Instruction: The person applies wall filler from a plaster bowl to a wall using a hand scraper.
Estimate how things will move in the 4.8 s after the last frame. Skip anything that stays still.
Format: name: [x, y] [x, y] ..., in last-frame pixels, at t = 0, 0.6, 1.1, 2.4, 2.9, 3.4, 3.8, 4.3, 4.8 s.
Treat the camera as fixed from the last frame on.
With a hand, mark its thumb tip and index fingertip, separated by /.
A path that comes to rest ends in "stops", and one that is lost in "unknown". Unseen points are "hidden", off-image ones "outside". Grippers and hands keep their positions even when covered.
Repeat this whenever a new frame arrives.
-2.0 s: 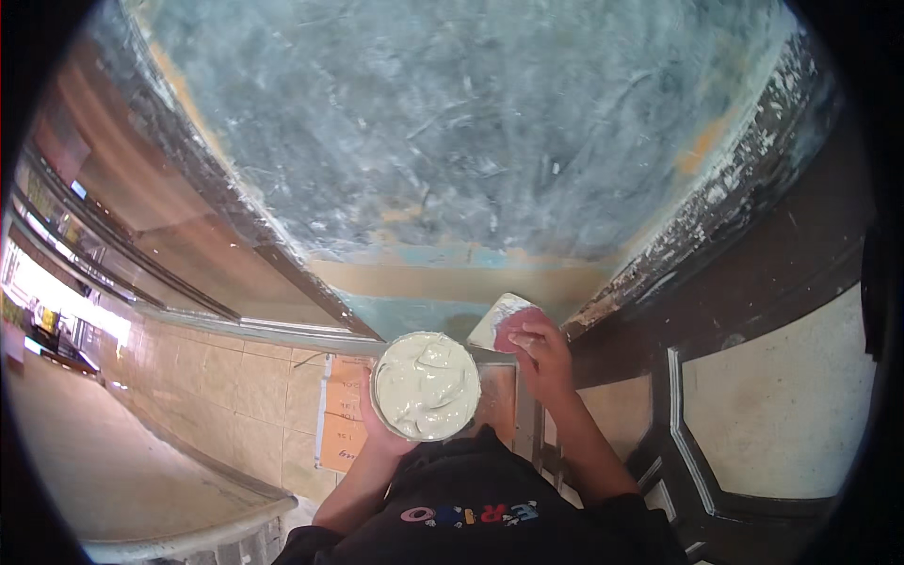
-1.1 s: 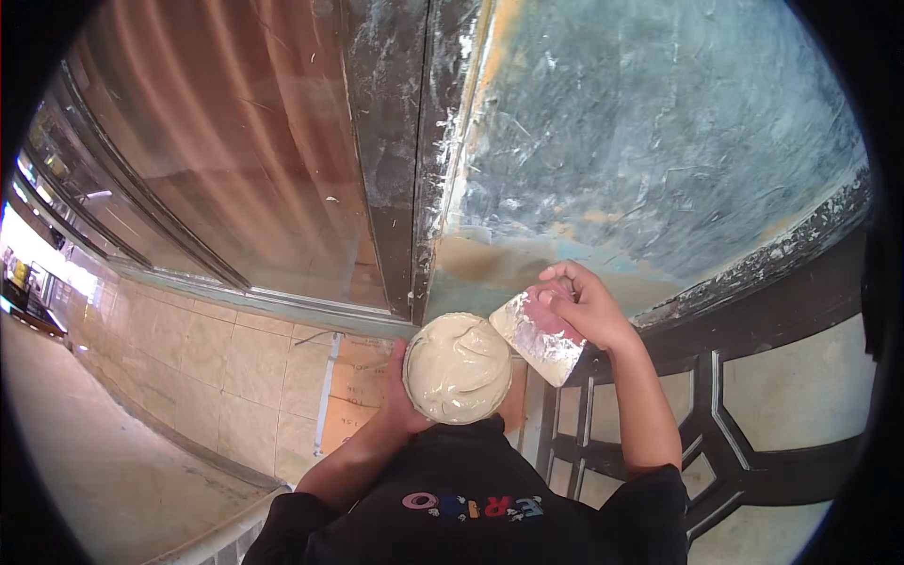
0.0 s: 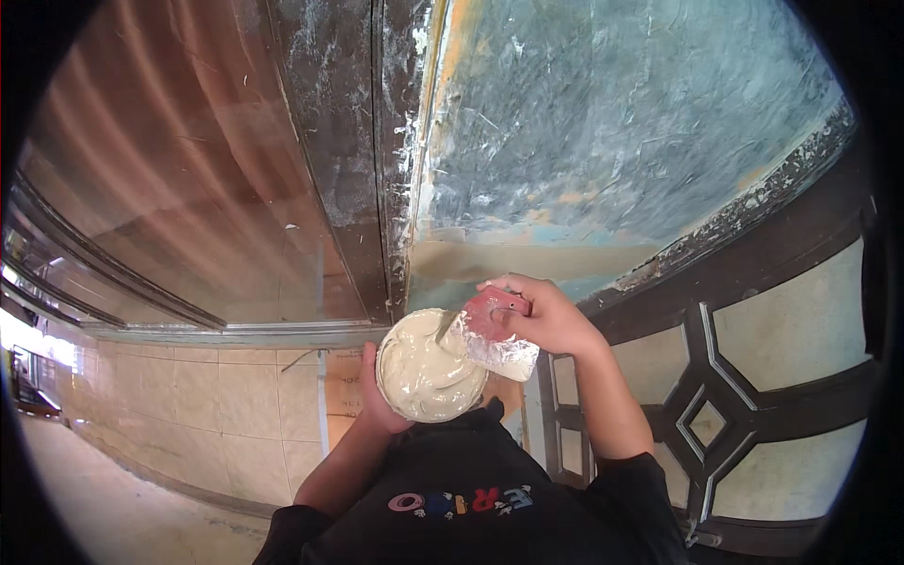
round bowl of wall filler: [431, 366] [436, 362] [466, 371] hidden [536, 365] [536, 365] [548, 364] [550, 368] [530, 373]
red-handled hand scraper: [489, 332] [506, 332] [547, 295] [588, 282] [575, 275] [592, 273] [601, 263] [570, 268] [557, 270]
left hand: [366, 340]/[427, 328] [376, 356]/[419, 336] [458, 392]/[432, 340] unknown
right hand: [500, 315]/[484, 291] [525, 338]/[529, 336] [561, 294]/[555, 300] [598, 283]/[594, 287] [586, 275]/[582, 278] [602, 274]/[592, 276] [616, 269]/[604, 268] [585, 274]/[576, 272] [569, 276]/[558, 278]

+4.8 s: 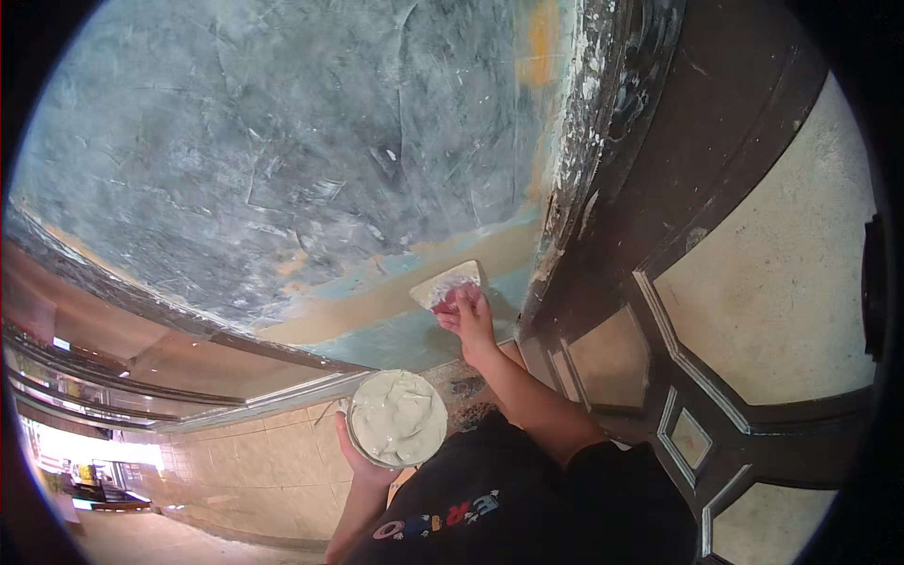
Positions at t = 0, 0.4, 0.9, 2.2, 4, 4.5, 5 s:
round bowl of wall filler: [384, 420] [364, 426] [337, 429] [381, 424] [383, 419] [381, 411] [378, 403]
red-handled hand scraper: [448, 288] [445, 303] [450, 302] [447, 283] [506, 279] [493, 314] [445, 362]
right hand: [460, 291]/[458, 294] [455, 303]/[452, 308] [463, 301]/[456, 310] [456, 289]/[476, 280] [506, 282]/[514, 281] [493, 295]/[466, 307] [436, 340]/[420, 337]

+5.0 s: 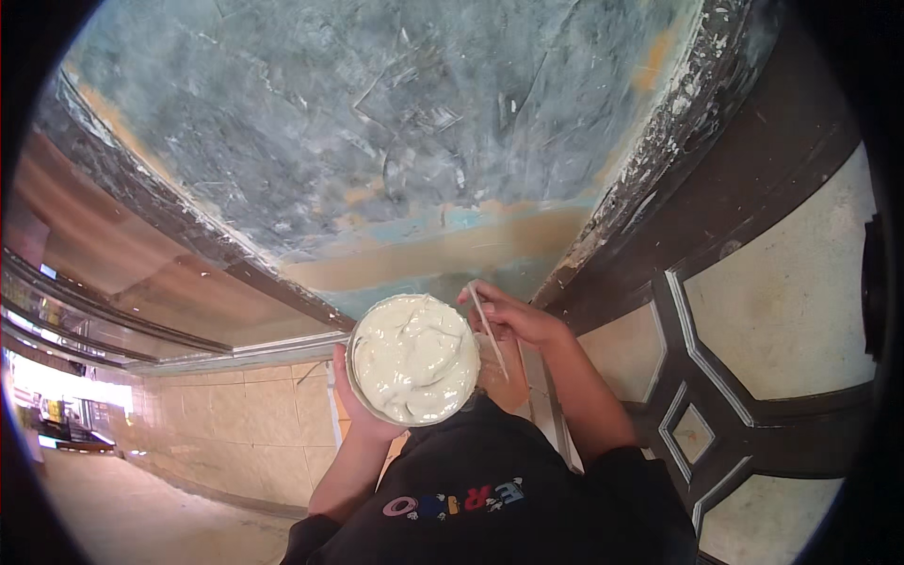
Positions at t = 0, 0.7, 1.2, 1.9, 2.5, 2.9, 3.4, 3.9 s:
round bowl of wall filler: [412, 359] [394, 366] [359, 387] [355, 375] [387, 363] [393, 347] [368, 358] [354, 361]
red-handled hand scraper: [486, 325] [493, 317] [488, 260] [509, 274] [509, 316] [473, 300] [360, 306] [330, 320]
left hand: [336, 349]/[390, 319] [327, 362]/[371, 331] [304, 390]/[338, 358] [297, 365]/[340, 338] [331, 357]/[371, 328] [328, 337]/[381, 314] [305, 347]/[359, 322] [297, 347]/[345, 325]
right hand: [484, 301]/[461, 298] [499, 310]/[500, 309] [496, 257]/[497, 266] [518, 271]/[514, 279] [522, 320]/[523, 320] [495, 299]/[500, 284] [360, 310]/[362, 282] [329, 312]/[333, 283]

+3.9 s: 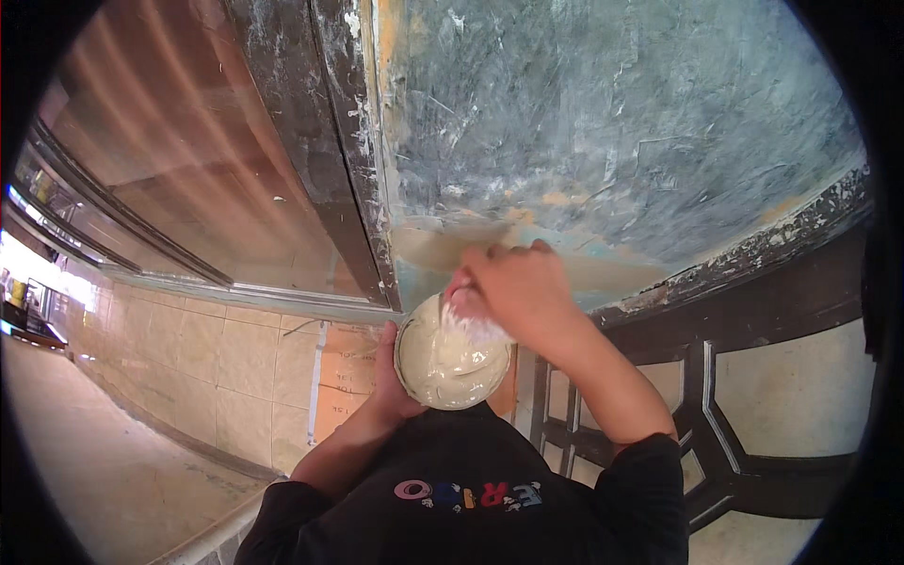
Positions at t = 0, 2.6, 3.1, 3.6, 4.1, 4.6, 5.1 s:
round bowl of wall filler: [452, 352] [477, 371] [461, 377] [475, 376] [484, 371] [499, 376] [472, 377]
red-handled hand scraper: [466, 308] [577, 283] [564, 285] [576, 282] [570, 291] [585, 305] [598, 308]
left hand: [387, 321]/[447, 310] [432, 345]/[475, 332] [417, 356]/[450, 336] [431, 351]/[469, 335] [440, 346]/[479, 332] [454, 365]/[485, 337] [433, 385]/[456, 340]
right hand: [466, 298]/[485, 270] [579, 285]/[593, 292] [577, 286]/[578, 290] [590, 286]/[580, 288] [579, 289]/[574, 296] [595, 305]/[592, 310] [607, 310]/[597, 312]

